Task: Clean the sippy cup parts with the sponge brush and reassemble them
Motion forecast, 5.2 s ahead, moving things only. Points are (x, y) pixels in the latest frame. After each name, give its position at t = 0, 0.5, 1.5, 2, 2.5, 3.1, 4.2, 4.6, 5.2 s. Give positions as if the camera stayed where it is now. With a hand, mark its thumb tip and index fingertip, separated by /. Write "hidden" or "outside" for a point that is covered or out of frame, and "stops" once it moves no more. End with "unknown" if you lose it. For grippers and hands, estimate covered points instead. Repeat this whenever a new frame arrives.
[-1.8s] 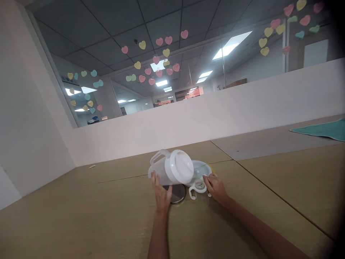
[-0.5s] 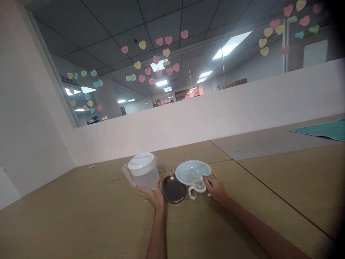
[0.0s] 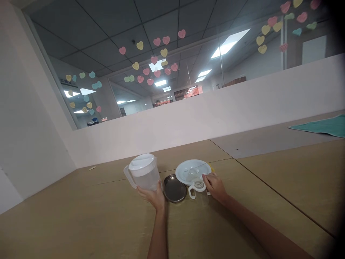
yellow sponge brush with green handle: (213, 170) (216, 179) (218, 163) (192, 162) (192, 170) (196, 175) (200, 164) (203, 167) (202, 169)
clear straw with disc top and white weight: hidden hidden (176, 177) (175, 173) (174, 170) (174, 170) (172, 179) (171, 181) (169, 185)
left hand: (158, 179)/(136, 185) (187, 173)/(189, 173) (180, 174)/(173, 169) (179, 172)/(171, 168) (177, 172)/(170, 170) (176, 172)/(169, 171) (175, 179)/(173, 179) (180, 176)/(182, 175) (192, 175)/(189, 177)
right hand: (203, 176)/(206, 186) (217, 171)/(217, 172) (219, 171)/(219, 168) (204, 169)/(202, 166) (205, 173)/(202, 171) (209, 175)/(205, 175) (212, 169)/(208, 168) (214, 171)/(209, 170) (216, 171)/(210, 170)

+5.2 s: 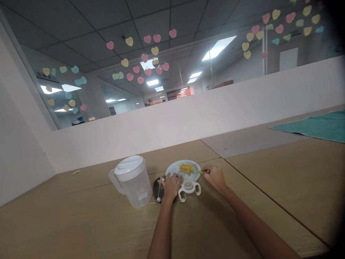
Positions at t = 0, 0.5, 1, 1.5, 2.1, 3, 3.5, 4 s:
yellow sponge brush with green handle: (192, 170) (192, 173) (194, 171) (192, 166) (192, 161) stops
clear dome cap: hidden hidden hidden (178, 164) (157, 176) (161, 183) (163, 179) (163, 179)
left hand: (182, 177)/(180, 179) (181, 175)/(182, 167) (183, 173)/(184, 165) (182, 163)/(182, 160) (161, 178)/(156, 171) (163, 191)/(165, 182) (179, 173)/(182, 169) unknown
right hand: (206, 171)/(200, 171) (207, 173)/(201, 173) (209, 169)/(205, 171) (209, 170)/(205, 172) stops

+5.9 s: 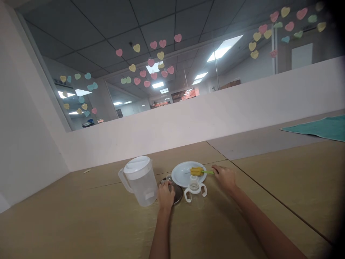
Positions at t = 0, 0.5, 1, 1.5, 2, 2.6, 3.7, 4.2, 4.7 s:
yellow sponge brush with green handle: (202, 172) (196, 178) (193, 177) (193, 174) (191, 174) (195, 170) stops
white screw-on collar ring: (194, 178) (188, 180) (182, 182) (181, 182) (179, 182) (172, 188) (173, 193) stops
left hand: (170, 186)/(172, 184) (174, 184)/(176, 183) (182, 184)/(182, 178) (181, 184)/(179, 179) (181, 185)/(178, 177) (174, 189)/(171, 184) (194, 193)/(191, 181) (200, 194)/(196, 181) (201, 194)/(198, 183)
right hand: (216, 169)/(213, 168) (210, 173)/(208, 176) (209, 175)/(206, 177) (209, 173)/(207, 175) (209, 171)/(206, 172) (213, 170)/(210, 170) stops

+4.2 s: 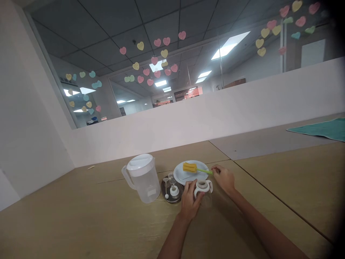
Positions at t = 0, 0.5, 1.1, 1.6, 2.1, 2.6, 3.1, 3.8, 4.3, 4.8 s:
yellow sponge brush with green handle: (197, 169) (197, 169) (198, 167) (195, 174) (193, 179) (209, 158) (210, 178) (204, 179) stops
clear sippy cup with white handles: (203, 191) (202, 191) (201, 194) (174, 181) (179, 181) (168, 179) (200, 192) stops
clear straw with disc top and white weight: (166, 187) (166, 187) (166, 187) (166, 187) (166, 187) (166, 187) (166, 187) hidden hidden (174, 167)
thin wire straw brush: (188, 176) (188, 176) (188, 176) (188, 176) (188, 176) (188, 176) (188, 176) (188, 176) (179, 164) (177, 145)
left hand: (202, 192)/(198, 180) (203, 193)/(199, 182) (207, 201)/(199, 185) (179, 182)/(171, 175) (180, 184)/(183, 175) (173, 181)/(171, 172) (206, 200)/(197, 184) (170, 180)/(171, 181) (168, 182)/(168, 183) (176, 168)/(176, 168)
right hand: (215, 169)/(212, 170) (214, 169)/(212, 170) (216, 168)/(214, 169) (211, 170)/(208, 171) (207, 172)/(203, 173) (226, 164)/(224, 163) (211, 178)/(210, 179) (206, 168)/(207, 168) (180, 167)/(183, 171) (190, 143)/(190, 152)

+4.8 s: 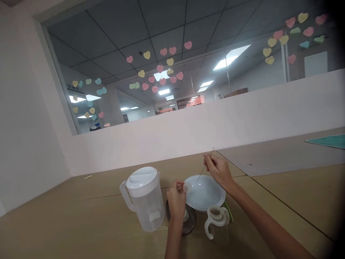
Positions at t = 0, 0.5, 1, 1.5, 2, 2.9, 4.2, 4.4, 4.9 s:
clear straw with disc top and white weight: (185, 188) (197, 194) (193, 196) (197, 198) (192, 194) (196, 194) (193, 195) (194, 193) (199, 194)
thin wire straw brush: (204, 168) (204, 184) hidden hidden hidden (198, 188) hidden hidden (200, 195)
left hand: (185, 186)/(185, 185) (200, 194)/(200, 192) (196, 193)/(198, 193) (200, 197)/(202, 196) (195, 192)/(196, 192) (198, 194)/(200, 194) (196, 194)/(196, 198) (197, 197)/(197, 199) (180, 203)/(185, 203)
right hand: (205, 156)/(204, 167) (199, 176)/(202, 185) (189, 188)/(191, 191) (192, 184)/(192, 188) (189, 186)/(193, 192) (197, 179)/(199, 186) (195, 195)/(191, 195) (195, 194)/(192, 194) (210, 201)/(208, 202)

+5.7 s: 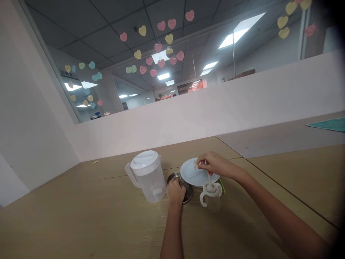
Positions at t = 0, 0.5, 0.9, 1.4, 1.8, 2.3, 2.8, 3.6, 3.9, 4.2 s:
white screw-on collar ring: hidden (180, 181) (185, 177) (191, 181) (190, 178) (190, 177) (211, 165) (208, 182) stops
clear straw with disc top and white weight: (205, 171) (206, 172) (205, 179) hidden hidden hidden hidden hidden hidden hidden
left hand: (179, 183)/(180, 184) (175, 181)/(178, 181) (179, 179)/(182, 177) (184, 179)/(184, 179) (183, 178)/(182, 180) (183, 180)/(185, 179) (202, 184)/(193, 168) (212, 192)/(202, 172) (213, 192)/(205, 177) (213, 191)/(207, 182)
right hand: (198, 167)/(198, 169) (201, 169)/(197, 164) (211, 187)/(202, 177) (193, 188)/(186, 182) unknown

